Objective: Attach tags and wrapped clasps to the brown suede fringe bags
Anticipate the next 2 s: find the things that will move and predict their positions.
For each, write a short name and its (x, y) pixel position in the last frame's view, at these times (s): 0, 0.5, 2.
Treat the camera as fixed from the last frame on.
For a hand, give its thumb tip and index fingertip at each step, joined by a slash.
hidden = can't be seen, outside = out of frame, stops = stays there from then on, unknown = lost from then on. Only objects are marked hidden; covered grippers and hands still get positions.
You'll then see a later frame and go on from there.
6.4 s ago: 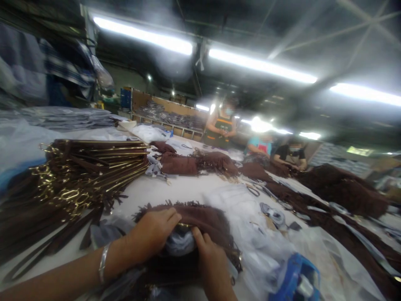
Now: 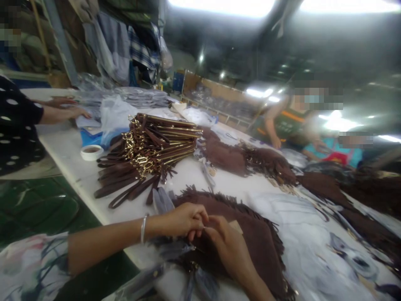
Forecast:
brown suede fringe bag: (229, 238) (234, 235) (233, 231)
small brown paper tag: (236, 227) (224, 227) hidden
left hand: (203, 228)/(208, 224) (180, 235)/(180, 231) (170, 233)/(174, 235)
right hand: (211, 228)/(207, 223) (202, 232)/(201, 238) (193, 231)/(187, 227)

